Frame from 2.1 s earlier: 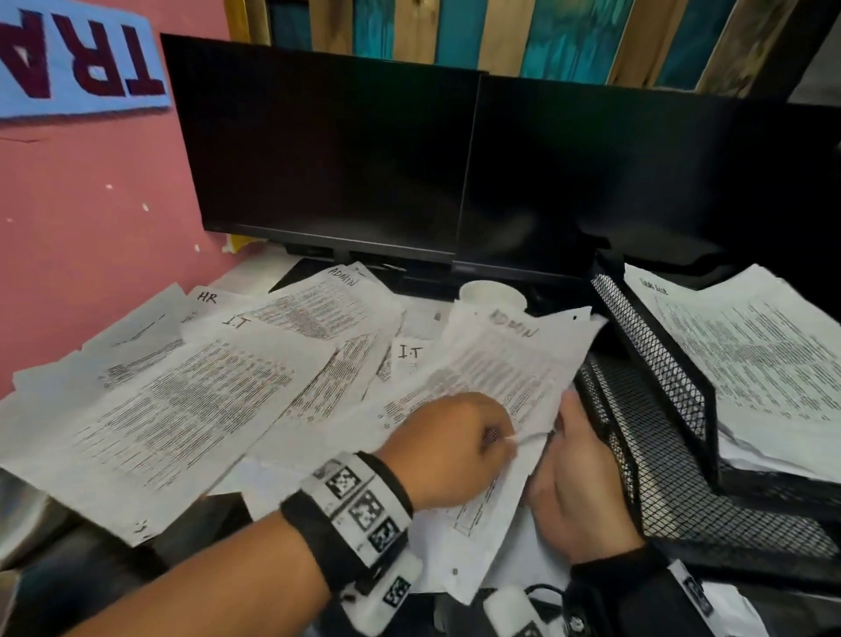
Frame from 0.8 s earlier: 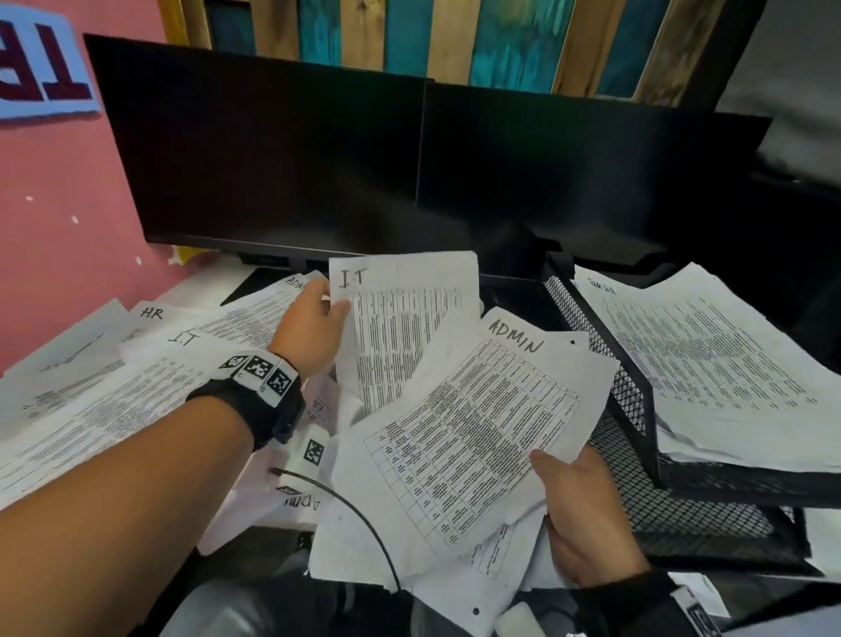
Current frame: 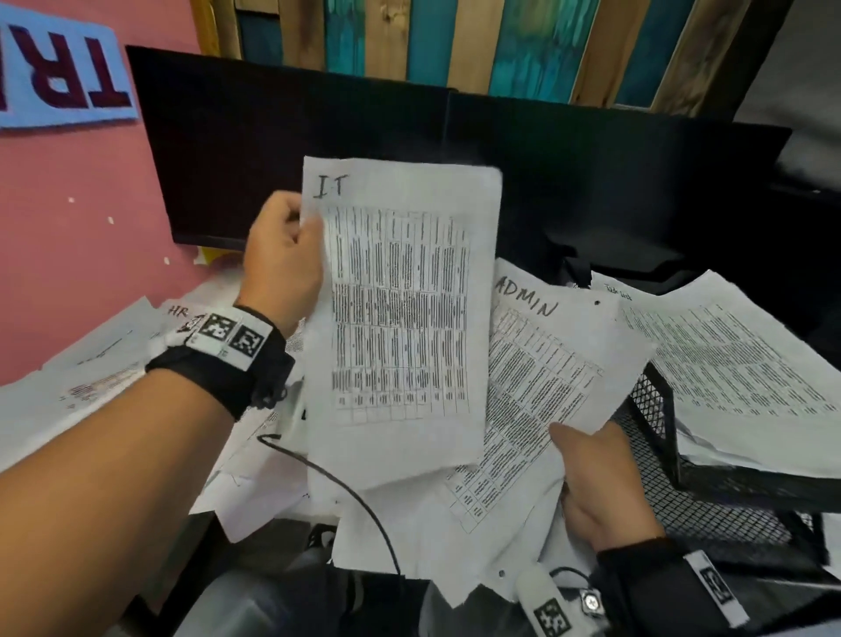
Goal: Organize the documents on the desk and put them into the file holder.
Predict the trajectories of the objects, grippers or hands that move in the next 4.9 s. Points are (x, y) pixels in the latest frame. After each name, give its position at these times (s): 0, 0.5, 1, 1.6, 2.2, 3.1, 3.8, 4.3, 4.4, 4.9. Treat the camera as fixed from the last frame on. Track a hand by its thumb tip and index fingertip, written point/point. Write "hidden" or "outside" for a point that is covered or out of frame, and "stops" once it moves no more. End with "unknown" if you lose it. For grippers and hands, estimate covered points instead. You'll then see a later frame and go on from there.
stack of printed papers marked ADMIN: (528, 407) (590, 371) (574, 400) (552, 394) (528, 376) (454, 451) (451, 454) (466, 414) (460, 406) (451, 333)
printed sheet marked IT: (401, 315) (464, 430) (467, 436) (445, 433) (463, 458) hidden hidden hidden hidden hidden
printed sheet marked IT: (165, 410) (165, 410) (165, 410) (136, 418) (392, 372) (430, 450) (438, 451) hidden hidden hidden
printed sheet marked ADMIN: (290, 321) (290, 321) (290, 321) (290, 321) (290, 321) (273, 331) (321, 323) (449, 404) (447, 402) hidden
left hand: (319, 209)/(326, 214) (407, 308)/(411, 313) (340, 385)/(335, 377) (264, 400)/(269, 385) (468, 387)/(468, 370) (284, 401)/(273, 367) (292, 336)/(298, 341) (486, 483)/(515, 476) (511, 507)/(515, 485) (387, 321)/(393, 302)
right hand: (548, 437)/(541, 410) (579, 384)/(530, 382) (525, 452)/(517, 420) (505, 447)/(494, 416) (501, 400)/(484, 385) (516, 437)/(503, 408) (522, 440)/(511, 407) (507, 412)/(490, 398) (501, 444)/(490, 405) (533, 356)/(525, 333)

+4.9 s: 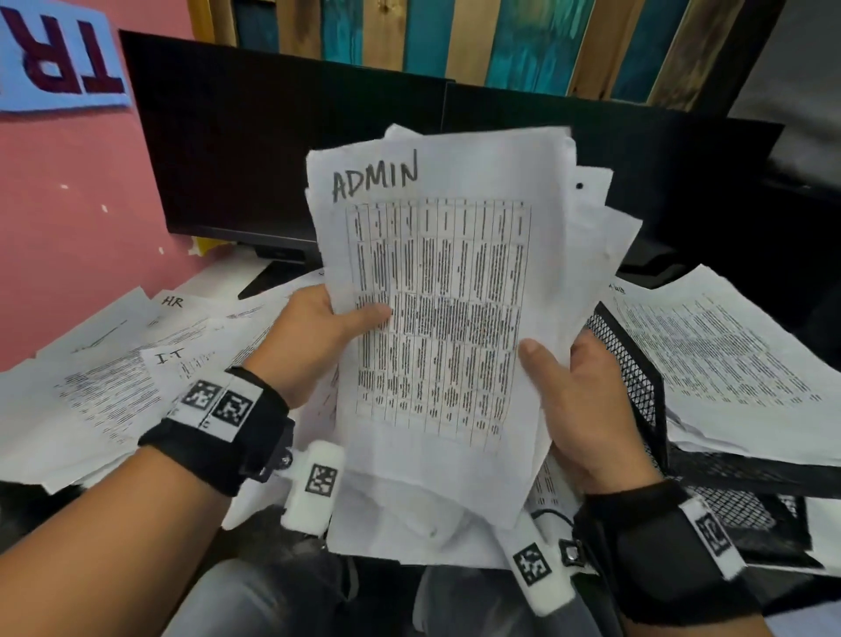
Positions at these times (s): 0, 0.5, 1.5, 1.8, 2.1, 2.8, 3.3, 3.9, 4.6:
stack of printed papers marked ADMIN: (447, 322) (459, 295) (462, 300) (467, 303) (465, 312) (463, 321) (458, 401) (458, 414) (430, 293)
left hand: (384, 309)/(390, 291) (397, 278)/(404, 251) (386, 239)/(406, 210) (410, 312)/(403, 255) (408, 310)/(402, 280) (389, 298)/(395, 271) (359, 398)/(363, 406) (377, 410)/(372, 384) (392, 318)/(403, 310)
right hand: (527, 345)/(519, 321) (533, 345)/(558, 313) (563, 287)/(545, 260) (527, 337)/(533, 298) (523, 345)/(534, 311) (532, 321)/(523, 313) (520, 405)/(514, 392) (510, 409)/(504, 382) (495, 396)/(498, 370)

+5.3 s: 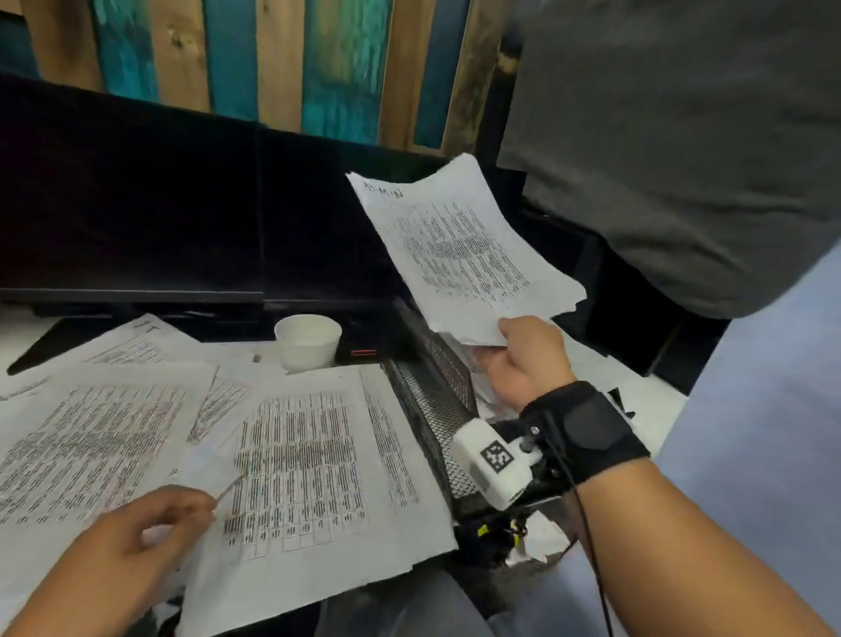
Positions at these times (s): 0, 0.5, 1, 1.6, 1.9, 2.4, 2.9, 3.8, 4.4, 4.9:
stack of printed papers marked ADMIN: (460, 252) (497, 319) (507, 345) (466, 355) stops
printed papers marked IT: (296, 473) (296, 473) (296, 473) (296, 473) (296, 473) (292, 472) (361, 393) (304, 456) (305, 455) (353, 530)
unlabeled printed sheet: (85, 447) (85, 447) (85, 447) (85, 447) (85, 447) (85, 447) (85, 447) (85, 447) (94, 454) (272, 439)
left hand: (206, 523)/(219, 503) (174, 531)/(185, 512) (178, 517)/(181, 512) (178, 525)/(190, 529) (174, 523)/(189, 523) (173, 526)/(182, 526) (167, 520)/(169, 497) (161, 576)/(137, 514) (70, 545)/(89, 551) (310, 516)/(332, 500)
right hand: (495, 328)/(495, 320) (553, 373)/(542, 361) (566, 382)/(553, 355) (453, 337)/(436, 324) (358, 431)/(358, 411) (354, 458)/(373, 472) (419, 423)/(404, 408) (373, 463)/(353, 447) (375, 466)/(354, 451) (367, 427)/(359, 430)

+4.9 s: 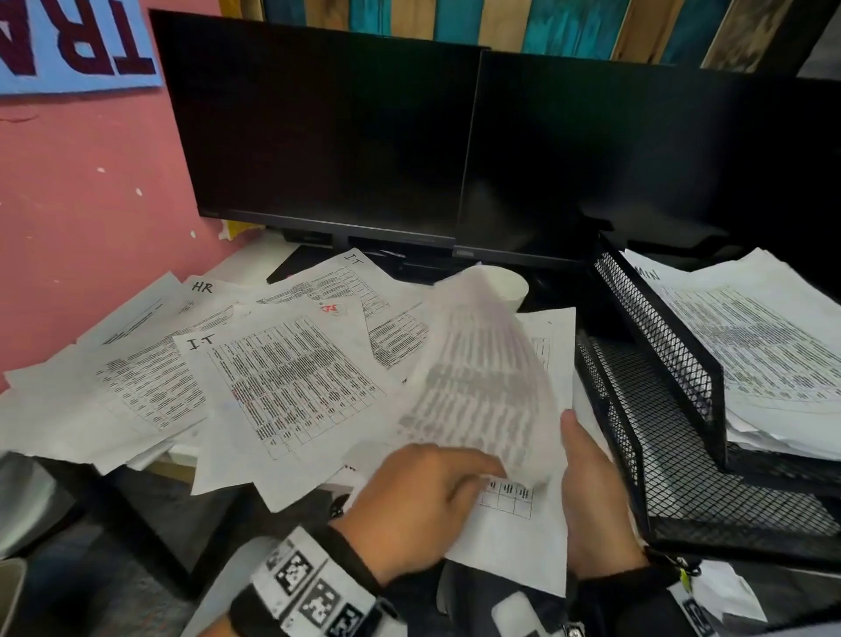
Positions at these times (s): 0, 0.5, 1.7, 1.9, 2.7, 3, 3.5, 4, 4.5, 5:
printed papers marked IT: (526, 506) (501, 425) (483, 421) (499, 479) (488, 428) (499, 422) (492, 425) (490, 428) (484, 433) (492, 431)
unlabeled printed sheet: (473, 387) (507, 405) (486, 404) (499, 479) hidden hidden hidden hidden hidden hidden
printed sheet marked IT: (292, 387) (292, 387) (322, 334) (425, 356) (483, 435) (499, 427) (489, 430) (490, 433) (481, 439) (427, 377)
sheet with red TASK LISTS heading: (328, 315) (328, 315) (328, 315) (328, 315) (328, 315) (286, 380) (289, 383) (283, 378) (331, 365) (514, 426)
left hand: (485, 475)/(508, 466) (378, 450)/(394, 419) (323, 375)/(341, 359) (448, 446)/(471, 433) (359, 477)/(356, 404) (345, 460)/(344, 413) (346, 475)/(346, 417) (331, 418)/(333, 420) (361, 388)/(365, 381) (520, 529)/(536, 525)
right hand: (556, 401)/(540, 400) (560, 439)/(545, 417) (541, 436)/(523, 409) (555, 423)/(536, 406) (550, 436)/(532, 404) (562, 429)/(547, 397) (557, 438)/(542, 400) (556, 445)/(542, 406) (547, 446)/(531, 412) (570, 403)/(544, 403)

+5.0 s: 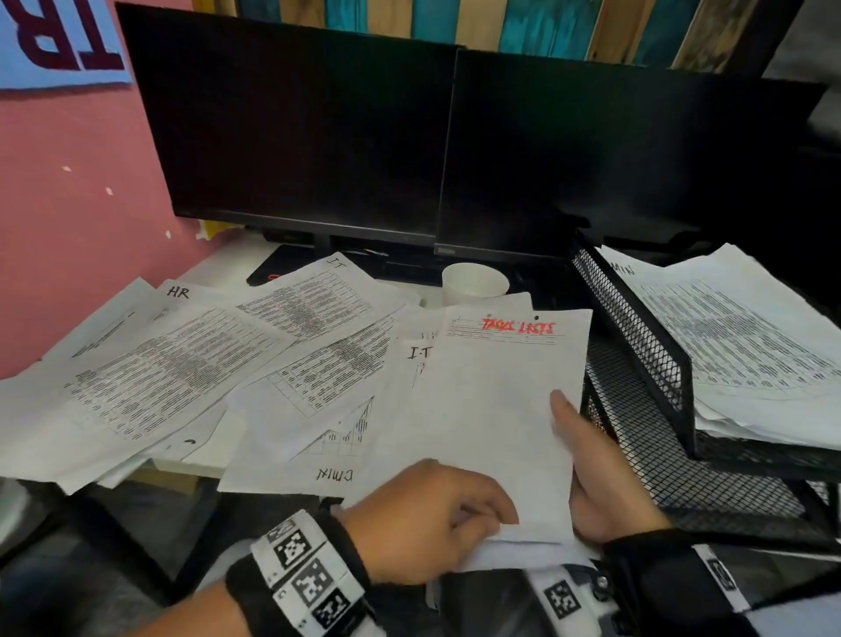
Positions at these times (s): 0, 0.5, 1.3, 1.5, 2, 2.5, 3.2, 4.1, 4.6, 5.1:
printed papers marked IT: (473, 427) (448, 433) (454, 426) (458, 423) (468, 405) (488, 337) (478, 326) (465, 312) (429, 342) (584, 424)
sheet with red TASK LISTS heading: (493, 420) (454, 432) (473, 420) (481, 416) (556, 298) hidden hidden hidden hidden hidden
printed sheet marked IT: (309, 302) (313, 300) (321, 294) (357, 266) (489, 367) (507, 343) hidden hidden hidden hidden
left hand: (499, 522)/(515, 517) (308, 345)/(308, 335) (306, 341)/(309, 344) (351, 300)/(339, 314) (514, 425)/(530, 442) (411, 340)/(394, 315) (411, 295)/(390, 233) (406, 326)/(400, 352) (396, 356)/(407, 361) (401, 434)/(405, 430)
right hand: (548, 397)/(524, 397) (518, 421)/(502, 396) (513, 413)/(497, 386) (517, 408)/(500, 381) (524, 373)/(506, 368) (554, 370)/(551, 341) (561, 312)/(587, 275) (505, 402)/(499, 372) (526, 409)/(516, 394) (732, 510)/(737, 512)

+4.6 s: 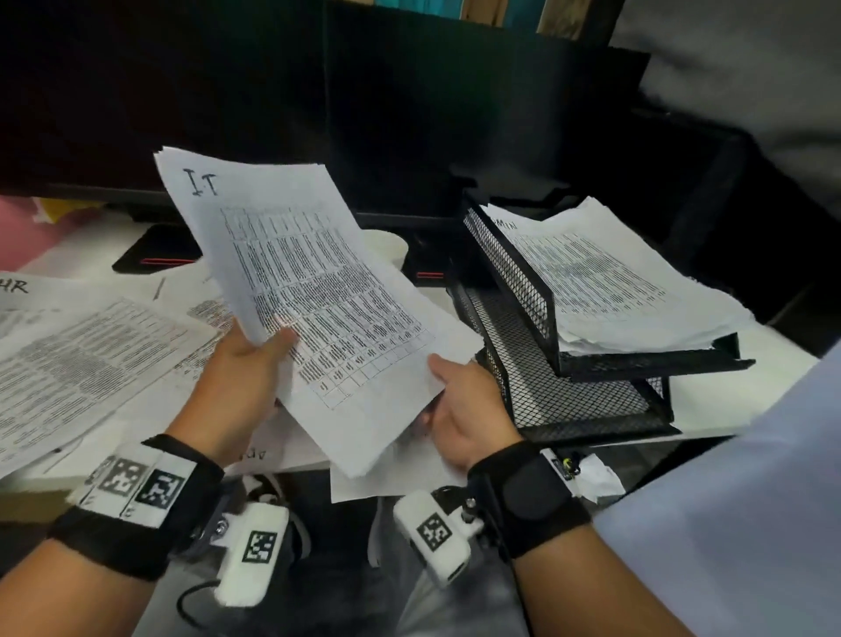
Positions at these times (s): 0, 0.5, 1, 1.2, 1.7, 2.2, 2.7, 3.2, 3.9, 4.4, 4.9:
printed papers marked IT: (322, 305) (478, 365) (580, 394) (545, 373) (538, 378) (536, 364) stops
printed sheet marked HR: hidden (404, 383) (404, 383) (404, 383) (404, 383) (404, 383) (404, 383) (404, 383) (395, 375) (435, 174) (364, 357)
printed sheet marked IT: (197, 328) (197, 328) (197, 328) (197, 328) (197, 328) (197, 328) (197, 328) (197, 328) (197, 328) (197, 328) (208, 293)
left hand: (290, 324)/(304, 329) (306, 401)/(311, 398) (304, 398)/(306, 395) (304, 400)/(310, 395) (308, 400)/(308, 397) (298, 400)/(304, 400) (286, 400)/(296, 396) (290, 399)/(297, 397) (287, 401)/(294, 398) (275, 395)/(286, 393) (248, 361)/(237, 354)
right hand: (428, 360)/(420, 349) (596, 415)/(598, 415) (653, 419)/(652, 399) (616, 394)/(620, 370) (609, 374)/(623, 347) (426, 364)/(417, 362) (400, 338)/(408, 322) (409, 334)/(417, 322) (430, 312)/(421, 320) (496, 146)/(479, 131) (430, 315)/(411, 291)

